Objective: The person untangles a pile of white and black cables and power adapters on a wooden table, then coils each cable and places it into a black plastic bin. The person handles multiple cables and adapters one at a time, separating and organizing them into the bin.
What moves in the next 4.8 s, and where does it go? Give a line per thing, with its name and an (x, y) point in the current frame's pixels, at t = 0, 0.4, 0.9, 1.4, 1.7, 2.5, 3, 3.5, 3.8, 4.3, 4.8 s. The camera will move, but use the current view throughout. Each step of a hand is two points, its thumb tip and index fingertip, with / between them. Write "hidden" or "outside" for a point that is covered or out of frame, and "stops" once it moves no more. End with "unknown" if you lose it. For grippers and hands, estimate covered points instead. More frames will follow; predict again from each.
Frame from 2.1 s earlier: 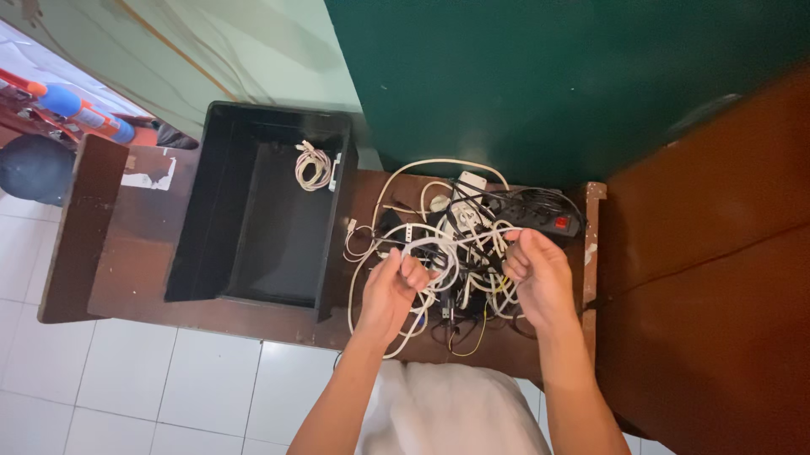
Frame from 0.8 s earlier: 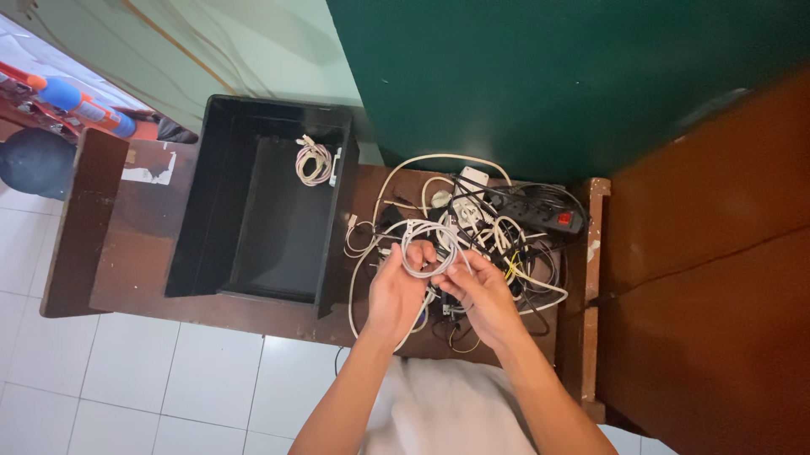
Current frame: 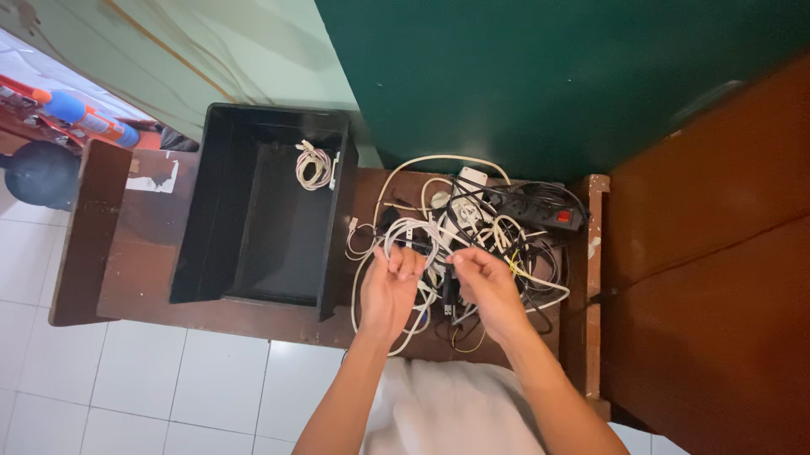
light grey charging cable: (413, 244) (409, 247) (426, 245) (437, 246) (433, 252) (446, 268) (447, 281) (428, 268) (398, 255) (370, 246) (407, 250)
left hand: (373, 246)/(392, 270) (364, 240)/(383, 265) (399, 255)/(413, 259) (435, 270)/(443, 262) (434, 273)/(445, 287) (398, 265)/(403, 268) (441, 282)/(445, 262) (411, 258)/(411, 242) (379, 246)/(382, 231) (346, 239)/(356, 229) (376, 243)/(400, 247)
right hand: (458, 259)/(449, 264) (483, 252)/(471, 256) (450, 267)/(439, 264) (452, 255)/(445, 241) (452, 260)/(440, 257) (460, 264)/(450, 277) (448, 293)/(445, 294) (489, 257)/(475, 262) (491, 263)/(482, 268) (515, 266)/(504, 267) (476, 267)/(466, 262)

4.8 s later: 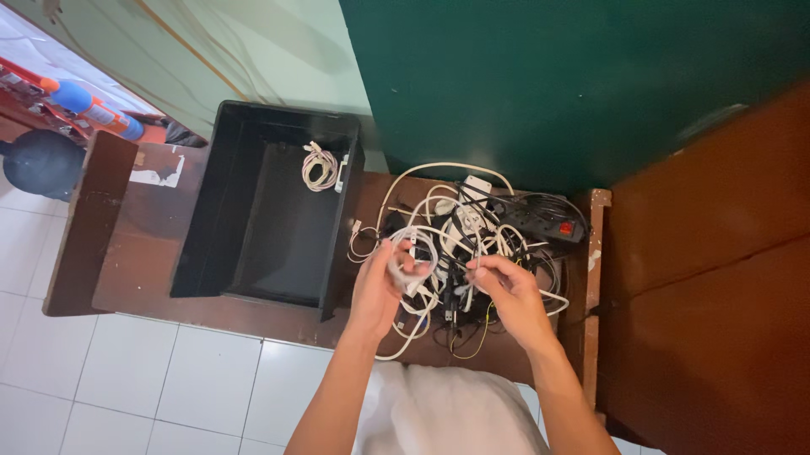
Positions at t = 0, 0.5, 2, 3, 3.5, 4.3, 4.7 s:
light grey charging cable: (413, 253) (430, 266) (442, 277) (404, 255) (432, 262) (434, 247) (439, 250)
left hand: (383, 245)/(406, 249) (401, 249)/(422, 261) (402, 255)/(433, 276) (376, 244)/(388, 268) (396, 246)/(403, 270) (407, 249)/(424, 252) (423, 260)/(435, 259)
right hand: (480, 272)/(471, 267) (494, 253)/(485, 247) (443, 284)/(432, 264) (477, 260)/(465, 259) (530, 249)/(519, 247) (464, 273)/(453, 269) (477, 257)/(466, 252)

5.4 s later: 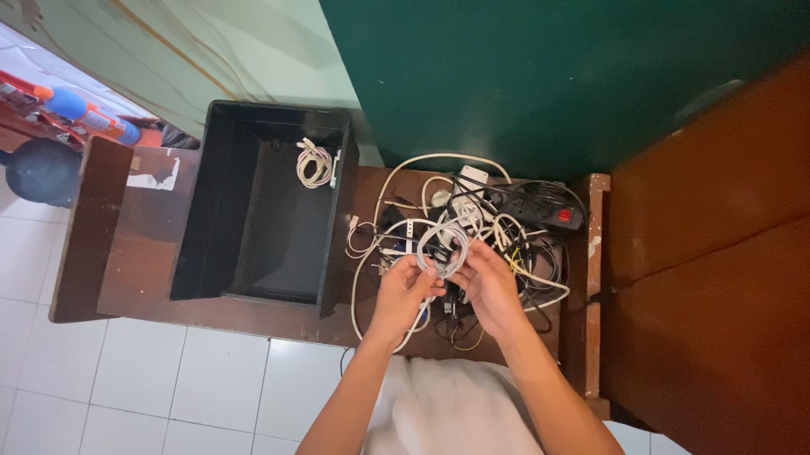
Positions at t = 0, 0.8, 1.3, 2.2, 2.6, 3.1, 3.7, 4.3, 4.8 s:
light grey charging cable: (442, 250) (440, 279) (428, 264) (402, 252) (351, 242) (308, 247) (296, 240) (310, 231) (321, 188)
left hand: (433, 269)/(434, 266) (410, 255)/(430, 265) (400, 254)/(421, 269) (365, 247)/(383, 259) (314, 241)/(336, 257) (276, 243)/(296, 258) (267, 238)/(286, 247) (287, 229)/(298, 233) (305, 191)/(310, 186)
right hand: (470, 254)/(457, 243) (448, 277)/(440, 249) (465, 256)/(460, 242) (430, 255)/(421, 248) (378, 253)/(364, 241) (330, 252)/(312, 248) (306, 231)/(294, 237) (326, 217)/(307, 222) (324, 197)/(342, 182)

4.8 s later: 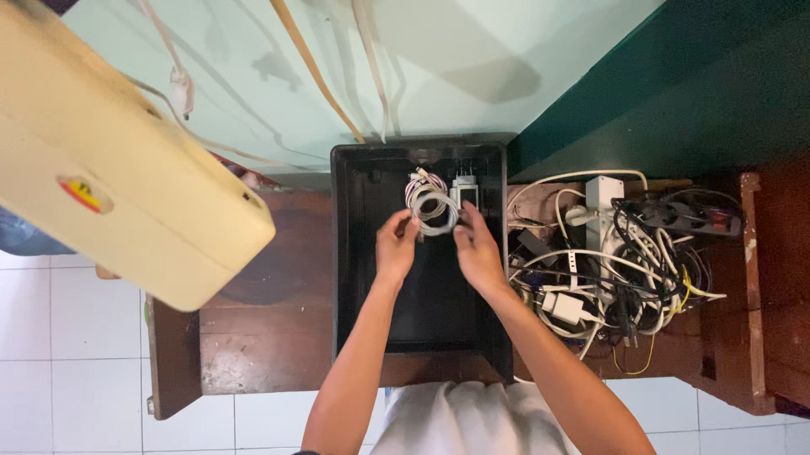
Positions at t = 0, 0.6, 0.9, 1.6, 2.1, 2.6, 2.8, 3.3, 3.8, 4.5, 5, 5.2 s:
light grey charging cable: (434, 214) (424, 198) (417, 198) (439, 208) stops
white USB power adapter: (566, 307) (566, 307) (566, 307) (566, 307) (566, 307) (566, 307) (566, 307) (571, 317) (557, 325) (621, 337) (683, 340) (697, 337)
white USB cable: (657, 297) (657, 297) (657, 297) (657, 297) (657, 297) (657, 297) (657, 297) (657, 297) (645, 304) (689, 314) (711, 325) (711, 315)
left hand: (417, 220)/(417, 213) (415, 199)/(409, 197) (410, 198)/(401, 196) (501, 267)/(497, 257) (602, 334)/(602, 325) (607, 330)/(601, 309) (598, 325)/(591, 306) (605, 348)/(586, 299) (586, 345)/(566, 317) (666, 358)/(642, 328) (718, 360)/(706, 325) (724, 361)/(714, 319)
right hand: (459, 228)/(467, 205) (436, 238)/(434, 201) (435, 239)/(422, 198) (575, 287)/(574, 273) (708, 326)/(710, 311) (707, 321)/(725, 295) (689, 323)/(710, 289) (667, 334)/(704, 281) (675, 319)/(687, 281) (735, 342)/(734, 311) (770, 353)/(773, 336) (761, 351)/(763, 320)

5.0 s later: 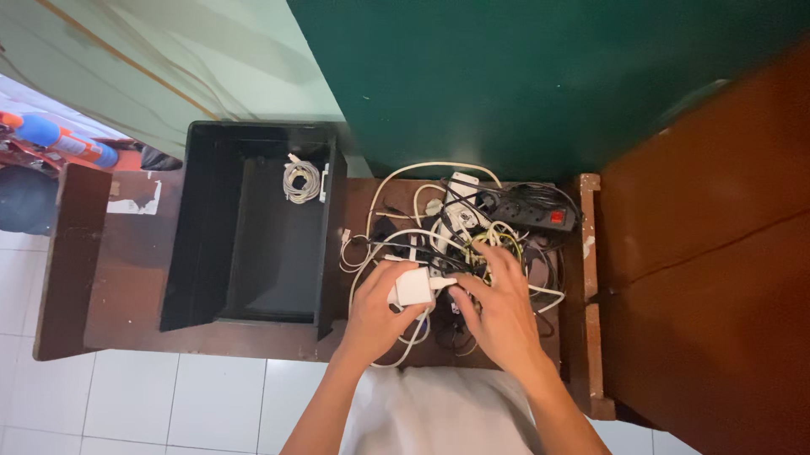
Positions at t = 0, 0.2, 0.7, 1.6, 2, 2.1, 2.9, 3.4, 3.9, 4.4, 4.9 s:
white USB power adapter: (413, 287) (416, 281) (416, 268) (329, 256) (299, 214) (307, 207) (333, 180) (322, 178) stops
white USB cable: (452, 281) (452, 272) (467, 281) (388, 279) (366, 278) (370, 278) (384, 277) (377, 272) (366, 269) (391, 271) (407, 282)
left hand: (428, 302)/(415, 267) (423, 300)/(417, 260) (403, 290)/(376, 234) (323, 269)/(337, 259) (296, 224)/(310, 225) (301, 215)/(314, 218) (330, 185)/(331, 172) (314, 175)/(316, 168) (308, 241)/(317, 238) (382, 285)/(387, 281) (389, 269)/(402, 276)
right hand: (456, 294)/(458, 277) (454, 293)/(460, 266) (425, 299)/(421, 297) (343, 275)/(338, 276) (335, 279)/(332, 280) (338, 281)/(336, 282) (354, 274)/(348, 280) (359, 283)/(351, 257) (357, 269)/(362, 258) (402, 272)/(397, 262) (436, 294)/(435, 283)

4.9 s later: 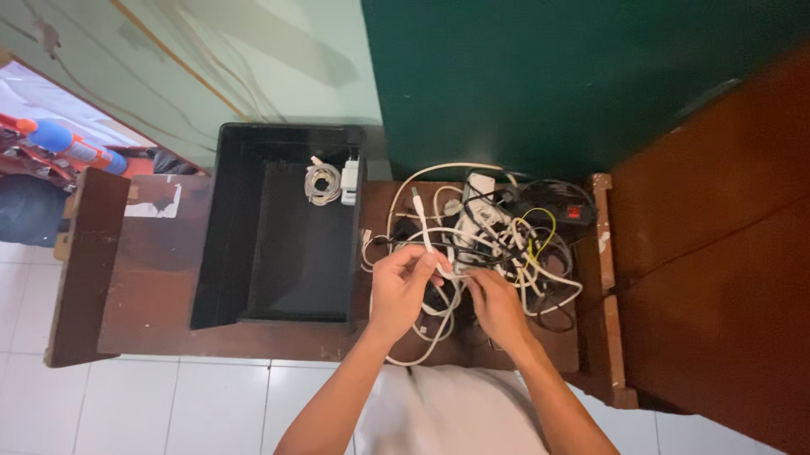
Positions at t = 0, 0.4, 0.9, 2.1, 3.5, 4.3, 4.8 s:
white USB cable: (443, 269) (497, 248) (475, 248) (486, 201) (517, 295) (496, 257) (451, 214)
left hand: (430, 255)/(441, 263) (474, 278)/(483, 263) (475, 258)/(476, 257) (431, 221)/(440, 227) (425, 282)/(426, 287) (481, 250)/(469, 272) (335, 210)/(360, 243)
right hand: (468, 282)/(465, 272) (498, 258)/(486, 262) (476, 276)/(469, 266) (530, 236)/(515, 221) (528, 258)/(521, 258) (511, 259)/(515, 257) (545, 231)/(543, 226)

